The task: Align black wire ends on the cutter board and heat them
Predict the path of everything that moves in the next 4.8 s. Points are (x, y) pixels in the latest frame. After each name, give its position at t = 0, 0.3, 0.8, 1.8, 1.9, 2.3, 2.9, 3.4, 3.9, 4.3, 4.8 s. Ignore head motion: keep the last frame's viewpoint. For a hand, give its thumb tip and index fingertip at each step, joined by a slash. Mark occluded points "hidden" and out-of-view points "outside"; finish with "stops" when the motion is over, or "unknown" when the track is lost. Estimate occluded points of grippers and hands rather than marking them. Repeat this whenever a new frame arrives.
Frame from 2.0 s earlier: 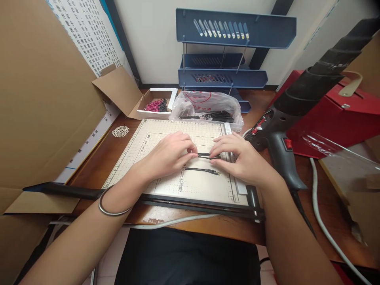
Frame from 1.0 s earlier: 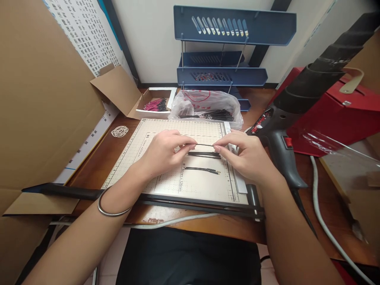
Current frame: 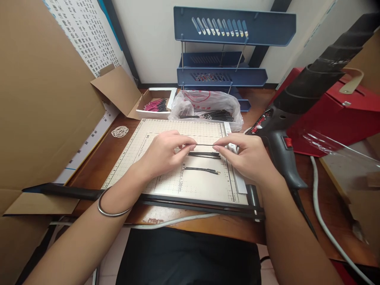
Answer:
short black wire: (202, 168) (202, 168) (202, 168) (202, 168) (203, 169) (202, 165) (202, 167) (203, 164) (204, 151) (204, 146) (203, 143)
left hand: (193, 146)/(196, 147) (193, 147)/(197, 149) (194, 150)/(196, 154) (195, 163)/(192, 165) (197, 168)/(194, 169) (196, 164)/(194, 167) (192, 163)/(195, 167) (192, 163)/(194, 167) (195, 155)/(197, 158) (193, 147)/(196, 150) (192, 145)/(193, 150)
right hand: (215, 147)/(213, 149) (216, 147)/(213, 150) (218, 149)/(216, 152) (216, 149)/(213, 151) (216, 149)/(213, 151) (219, 149)/(215, 152) (219, 150)/(215, 151) (213, 161)/(212, 165) (213, 153)/(212, 154) (215, 147)/(214, 149) (218, 145)/(211, 143)

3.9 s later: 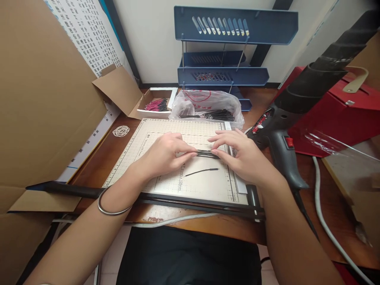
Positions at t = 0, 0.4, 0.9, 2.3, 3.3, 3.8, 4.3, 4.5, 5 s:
short black wire: (204, 150) (203, 146) (203, 142) (204, 151) (203, 146) hidden hidden hidden hidden
short black wire: (201, 171) (201, 171) (201, 171) (201, 171) (201, 171) (201, 171) (200, 163) (201, 162) (204, 149)
left hand: (195, 155)/(197, 157) (193, 147)/(196, 149) (192, 145)/(193, 149) (194, 154)/(192, 157) (193, 155)/(195, 145) (193, 155)/(194, 153) (192, 162)/(192, 166) (194, 161)/(192, 163) (198, 155)/(198, 156)
right hand: (213, 152)/(212, 154) (215, 147)/(214, 149) (218, 144)/(211, 142) (219, 154)/(217, 157) (218, 147)/(214, 147) (218, 150)/(215, 153) (218, 150)/(215, 154) (210, 164)/(210, 161) (216, 149)/(214, 151)

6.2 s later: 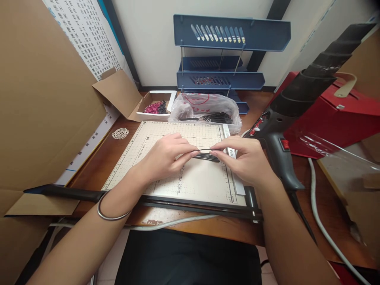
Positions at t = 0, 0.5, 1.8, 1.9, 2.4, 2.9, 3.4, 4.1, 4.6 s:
short black wire: (204, 149) (204, 151) (207, 153) (207, 154) (205, 152) (205, 158) (204, 158) (205, 145) hidden
left hand: (196, 153)/(197, 156) (196, 153)/(197, 157) (197, 159)/(205, 158) (198, 159)/(206, 159) (198, 163)/(205, 153) (200, 161)/(212, 158) (200, 162)/(210, 160) (192, 151)/(195, 140) (197, 162)/(200, 148)
right hand: (212, 152)/(210, 153) (212, 151)/(209, 154) (214, 157)/(218, 164) (215, 157)/(218, 164) (215, 155)/(216, 161) (210, 158)/(210, 163) (210, 158)/(210, 163) (218, 147)/(217, 150) (214, 150)/(212, 152)

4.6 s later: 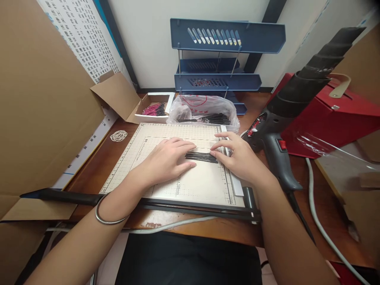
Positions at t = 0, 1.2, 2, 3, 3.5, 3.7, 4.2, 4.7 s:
bunch of short black wires: (201, 157) (217, 164) stops
left hand: (195, 163)/(198, 149) (236, 190)/(219, 159) (242, 187)/(220, 155) (225, 172)/(220, 158) (237, 191)/(222, 162) (237, 192)/(223, 163) (238, 193)/(224, 163) (239, 195)/(224, 163)
right hand: (212, 152)/(211, 153) (225, 144)/(222, 147) (227, 157)/(222, 154) (222, 160)/(224, 162) (224, 157)/(225, 160) (225, 161)/(221, 155) (231, 173)/(215, 157) (227, 158)/(216, 149)

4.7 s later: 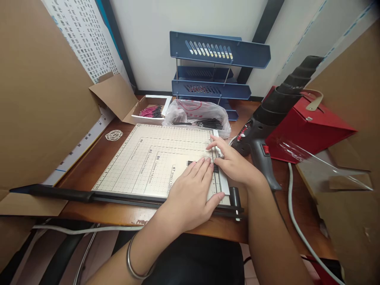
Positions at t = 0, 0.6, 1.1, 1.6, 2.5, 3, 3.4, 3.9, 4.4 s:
left hand: (225, 194)/(214, 165) (231, 192)/(211, 161) (233, 191)/(212, 162) (232, 190)/(209, 158) (231, 189)/(210, 160) (234, 190)/(212, 161) (238, 191)/(212, 161) (243, 200)/(212, 160) (245, 208)/(213, 161)
right hand: (216, 160)/(207, 152) (215, 163)/(206, 152) (218, 169)/(206, 151) (219, 170)/(206, 152) (217, 162)/(206, 152) (215, 161)/(207, 151) (219, 158)/(209, 149) (220, 155)/(210, 146) (219, 161)/(208, 149)

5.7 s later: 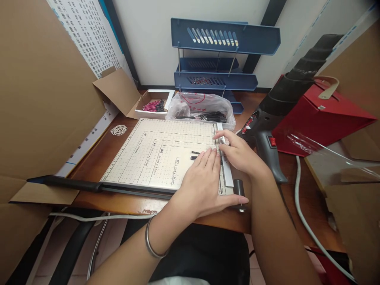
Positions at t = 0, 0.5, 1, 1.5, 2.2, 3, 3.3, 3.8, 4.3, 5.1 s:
bunch of short black wires: (206, 158) (206, 159) (206, 159) (203, 156) (196, 156) (195, 157) (196, 157) (196, 157) stops
left hand: (250, 202)/(219, 152) (251, 201)/(220, 153) (239, 192)/(214, 150) (206, 181)/(191, 149) (187, 171)/(192, 150) (189, 160)/(196, 151) (192, 159)/(198, 156) (191, 162)/(198, 153) (202, 176)/(198, 155) (214, 181)/(210, 154)
right hand: (222, 146)/(214, 140) (221, 144)/(214, 139) (219, 140)/(215, 139) (215, 158)/(215, 143) (183, 169)/(203, 149) (190, 171)/(203, 152) (191, 170)/(203, 152) (193, 170)/(202, 152) (194, 171)/(201, 153) (193, 173)/(198, 152)

